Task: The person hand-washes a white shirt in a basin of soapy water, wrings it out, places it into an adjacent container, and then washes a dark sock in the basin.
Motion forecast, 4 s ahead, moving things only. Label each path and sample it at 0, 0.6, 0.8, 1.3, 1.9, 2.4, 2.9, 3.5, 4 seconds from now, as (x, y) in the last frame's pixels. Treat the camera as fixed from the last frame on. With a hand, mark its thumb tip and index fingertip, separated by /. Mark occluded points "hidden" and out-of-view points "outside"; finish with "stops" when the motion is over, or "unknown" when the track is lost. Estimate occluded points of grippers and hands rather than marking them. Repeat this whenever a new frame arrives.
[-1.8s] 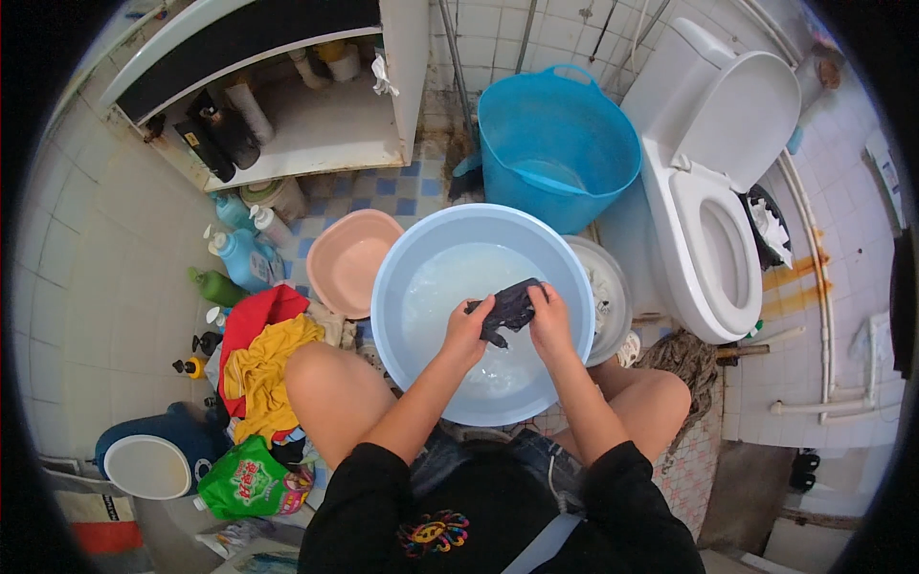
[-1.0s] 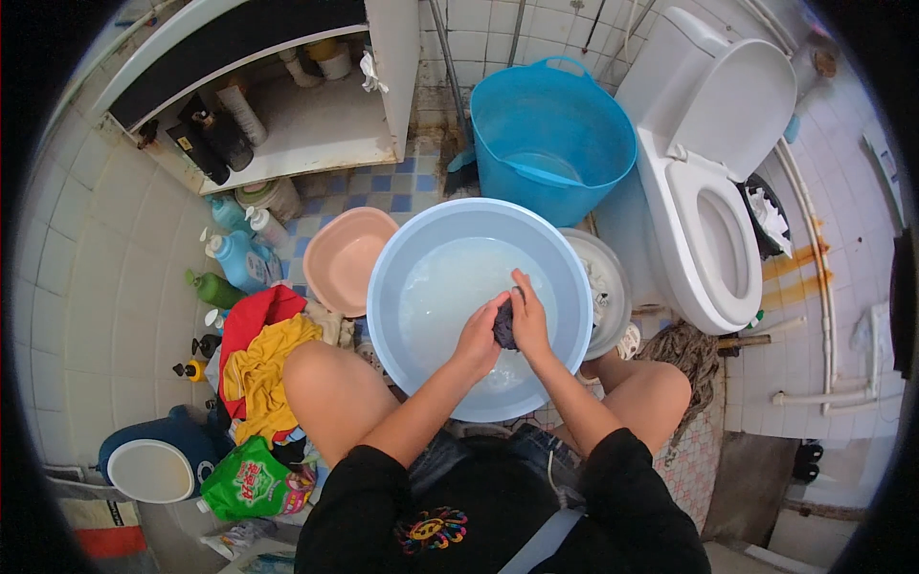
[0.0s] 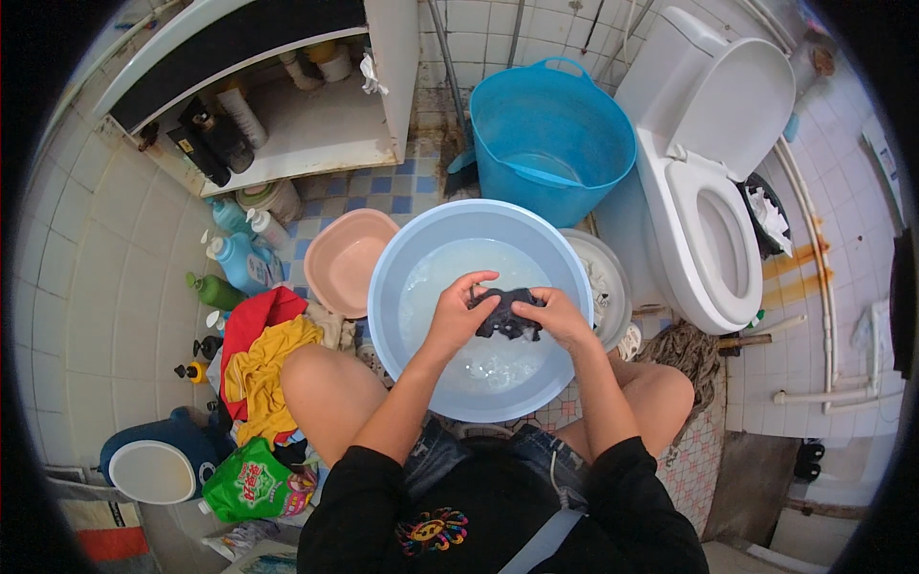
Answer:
small dark cloth item: (508, 313) (520, 299) (508, 295) (523, 293) (521, 294) (520, 300) (514, 320) (475, 308) (503, 326)
left hand: (498, 301)/(499, 283) (498, 298)/(492, 298) (492, 286)/(483, 280) (486, 287)/(508, 282) (479, 296)/(488, 288) (507, 303)/(513, 304) (505, 304)/(513, 295) (478, 298)/(487, 291) (488, 342)/(487, 318)
right hand: (523, 295)/(521, 293) (553, 269)/(539, 277) (537, 282)/(536, 288) (496, 314)/(480, 285) (552, 274)/(542, 272) (536, 280)/(530, 266) (521, 290)/(516, 274) (484, 324)/(484, 298) (522, 325)/(526, 311)

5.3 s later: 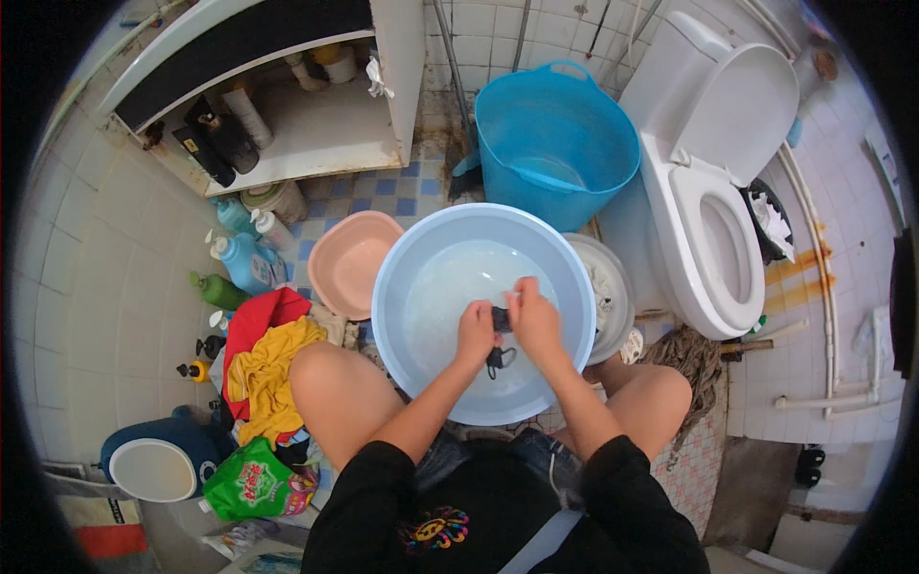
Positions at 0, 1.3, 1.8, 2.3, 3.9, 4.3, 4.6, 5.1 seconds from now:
small dark cloth item: (500, 321) (507, 326) (483, 353) (511, 322) (517, 329) (521, 325) (503, 307) (501, 314)
left hand: (486, 302)/(494, 311) (493, 306)/(500, 320) (476, 299)/(485, 313) (498, 301)/(505, 316) (499, 312)/(509, 302) (501, 308)/(515, 305) (482, 291)/(497, 285) (482, 290)/(487, 294)
right hand: (503, 299)/(514, 295) (503, 304)/(517, 312) (485, 318)/(498, 324) (513, 293)/(517, 302) (517, 299)/(515, 282) (545, 287)/(524, 284) (527, 288)/(517, 281) (505, 306)/(508, 291)

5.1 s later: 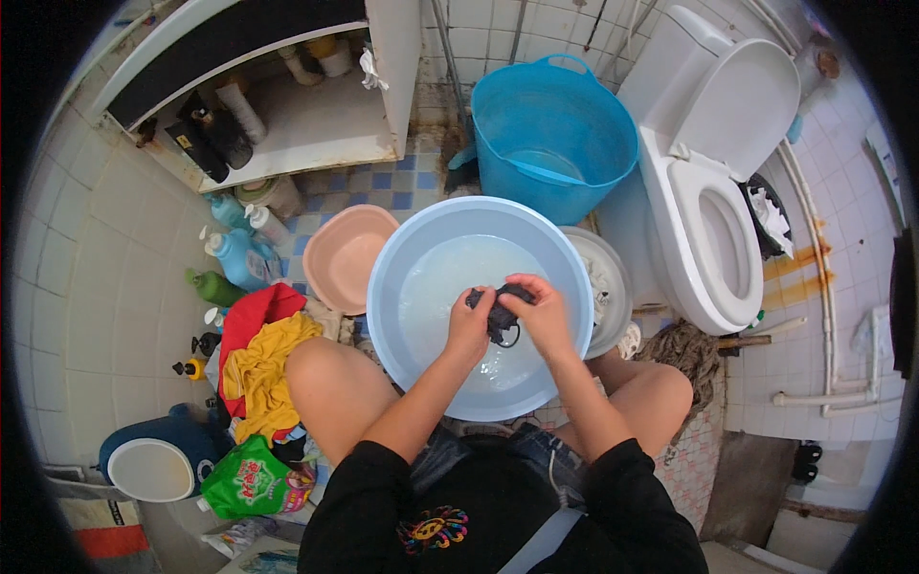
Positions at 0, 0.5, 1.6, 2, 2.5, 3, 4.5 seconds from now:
small dark cloth item: (501, 309) hidden (489, 352) (492, 299) (511, 297) (501, 290) (515, 305)
left hand: (482, 284)/(487, 288) (477, 293)/(489, 304) (486, 299)/(498, 312) (493, 293)/(494, 299) (495, 295)/(493, 296) (481, 281)/(483, 278) (501, 297)/(499, 287)
right hand: (506, 301)/(508, 285) (486, 312)/(486, 300) (496, 308)/(495, 298) (512, 296)/(506, 300) (531, 284)/(523, 284) (531, 283)/(526, 274) (525, 302)/(527, 277)

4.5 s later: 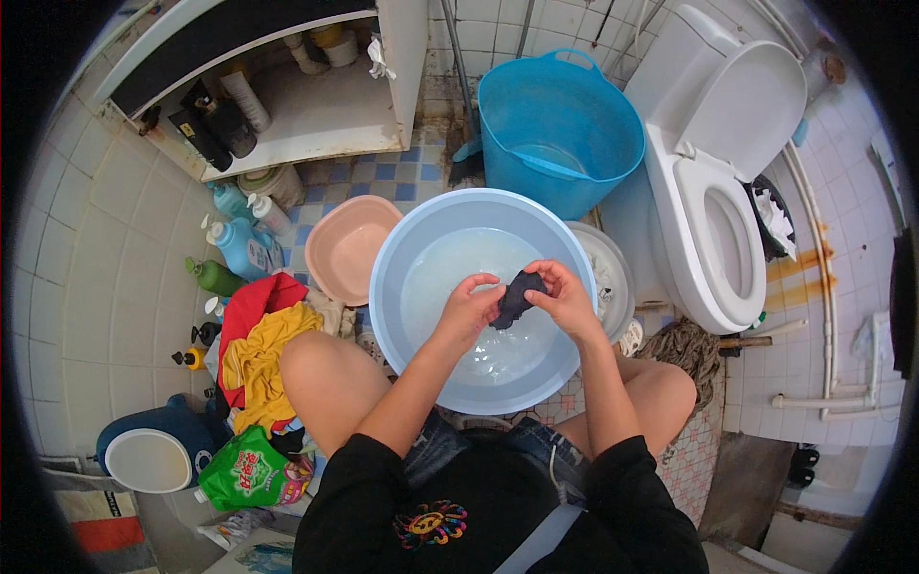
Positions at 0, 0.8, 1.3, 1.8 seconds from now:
small dark cloth item: (517, 298) (495, 310) (512, 320) (508, 297)
left hand: (503, 290)/(501, 280) (488, 276)/(493, 286) (493, 288)/(497, 307) (485, 272)/(488, 288)
right hand: (527, 295)/(530, 270) (499, 296)/(504, 293) (501, 292)/(506, 300) (522, 278)/(510, 275)

